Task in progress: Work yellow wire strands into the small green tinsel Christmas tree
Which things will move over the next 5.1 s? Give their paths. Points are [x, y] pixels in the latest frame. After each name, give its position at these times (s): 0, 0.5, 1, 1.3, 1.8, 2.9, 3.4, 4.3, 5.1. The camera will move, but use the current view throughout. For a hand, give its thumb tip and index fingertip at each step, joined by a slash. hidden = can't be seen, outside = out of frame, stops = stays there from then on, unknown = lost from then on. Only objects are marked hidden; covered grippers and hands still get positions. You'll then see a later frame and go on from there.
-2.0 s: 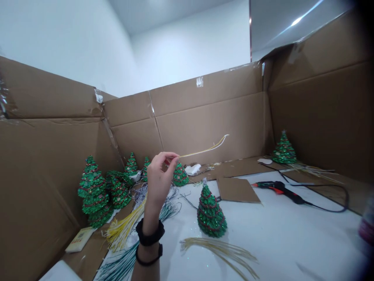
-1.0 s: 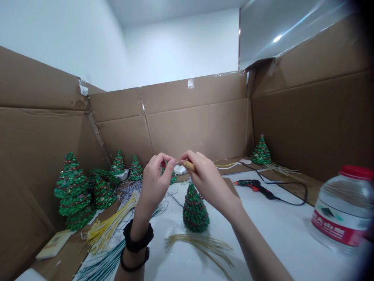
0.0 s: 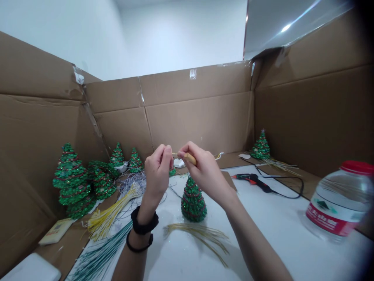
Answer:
small green tinsel Christmas tree: [193, 200] [193, 201] [184, 190] [184, 193] [186, 198] [183, 198] [183, 202] [183, 203] [181, 204]
thin bunch of yellow wire strands: [200, 158] [202, 173] [208, 173] hidden hidden hidden hidden hidden hidden
wooden-handled awl: [190, 158] [215, 172] [222, 177] [207, 190] [203, 193] [200, 193] [198, 197] [204, 192] [209, 190]
left hand: [170, 146]/[171, 164] [196, 201]/[188, 179] [183, 199]/[184, 181] [183, 201]/[189, 188] [191, 207]/[190, 190] [174, 194]/[176, 192] [184, 203]/[186, 199] [187, 201]/[189, 201] [183, 207]/[186, 202]
right hand: [182, 154]/[181, 160] [203, 170]/[204, 174] [212, 174]/[212, 176] [200, 191]/[202, 195] [198, 195]/[199, 199] [204, 196]/[198, 195] [200, 199]/[194, 197] [207, 195]/[198, 191] [207, 190]/[206, 195]

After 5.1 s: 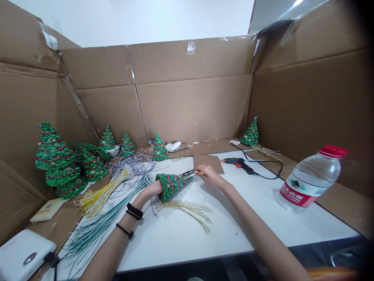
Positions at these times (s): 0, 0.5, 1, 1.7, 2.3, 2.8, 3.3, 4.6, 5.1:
wooden-handled awl: [199, 173] [200, 174] [201, 176] [191, 181] [191, 181] [193, 179] [192, 183] [188, 181] [224, 160]
left hand: [173, 187]/[177, 182] [174, 184]/[177, 181] [167, 189]/[172, 188] [162, 189]/[169, 183] [163, 190]/[170, 185] [164, 190]/[171, 183] [169, 188]/[173, 183] [175, 184]/[177, 183] unknown
right hand: [197, 172]/[195, 177] [198, 162]/[194, 160] [196, 178]/[198, 184] [186, 179]/[185, 180] [187, 179]/[185, 183] [185, 177]/[188, 183] [186, 180]/[187, 185] [185, 178]/[186, 183] [221, 160]/[221, 160]

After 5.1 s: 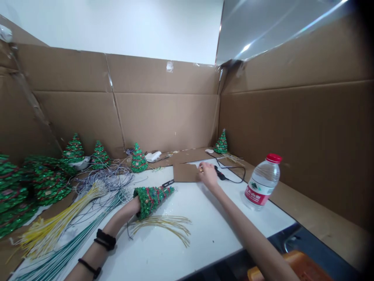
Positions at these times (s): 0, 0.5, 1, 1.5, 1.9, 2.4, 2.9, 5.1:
black and orange hot glue gun: [217, 171] [213, 168] [185, 167] [175, 179] [174, 179] [174, 180] [174, 180] [211, 172]
right hand: [198, 169]/[198, 170] [212, 169]/[217, 171] [186, 173]/[189, 165] [178, 183]/[179, 176] [179, 184]/[179, 176] [179, 185]/[178, 178] [180, 183]/[178, 177] [171, 188]/[168, 178]

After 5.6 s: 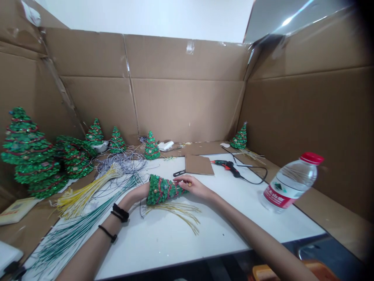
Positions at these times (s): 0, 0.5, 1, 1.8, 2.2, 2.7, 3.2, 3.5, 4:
wooden-handled awl: [188, 184] [187, 185] [187, 185] [186, 185] [189, 183] [201, 182] stops
right hand: [179, 183]/[174, 181] [179, 187]/[173, 182] [178, 187]/[174, 182] [178, 187]/[174, 183] [181, 179]/[176, 179] [200, 170]/[193, 186] [199, 171]/[193, 186] stops

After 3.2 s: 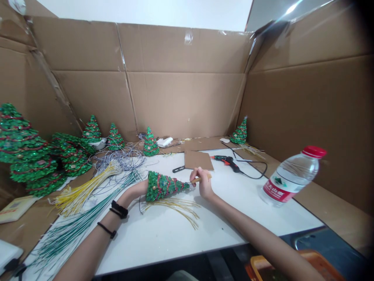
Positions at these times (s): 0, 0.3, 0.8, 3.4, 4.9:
left hand: [164, 188]/[168, 186] [164, 188]/[169, 186] [164, 188]/[169, 186] [155, 173]/[156, 177] unknown
right hand: [198, 167]/[192, 182] [197, 167]/[191, 183] [196, 167]/[190, 182] [188, 171]/[182, 184] [185, 173]/[182, 190]

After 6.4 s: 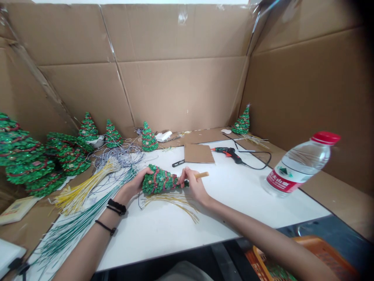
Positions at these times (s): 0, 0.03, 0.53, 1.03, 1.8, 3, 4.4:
left hand: [153, 172]/[153, 176] [153, 172]/[153, 176] [153, 172]/[154, 175] [153, 173]/[154, 176] [154, 171]/[153, 176] [158, 170]/[159, 173] [159, 171]/[161, 173]

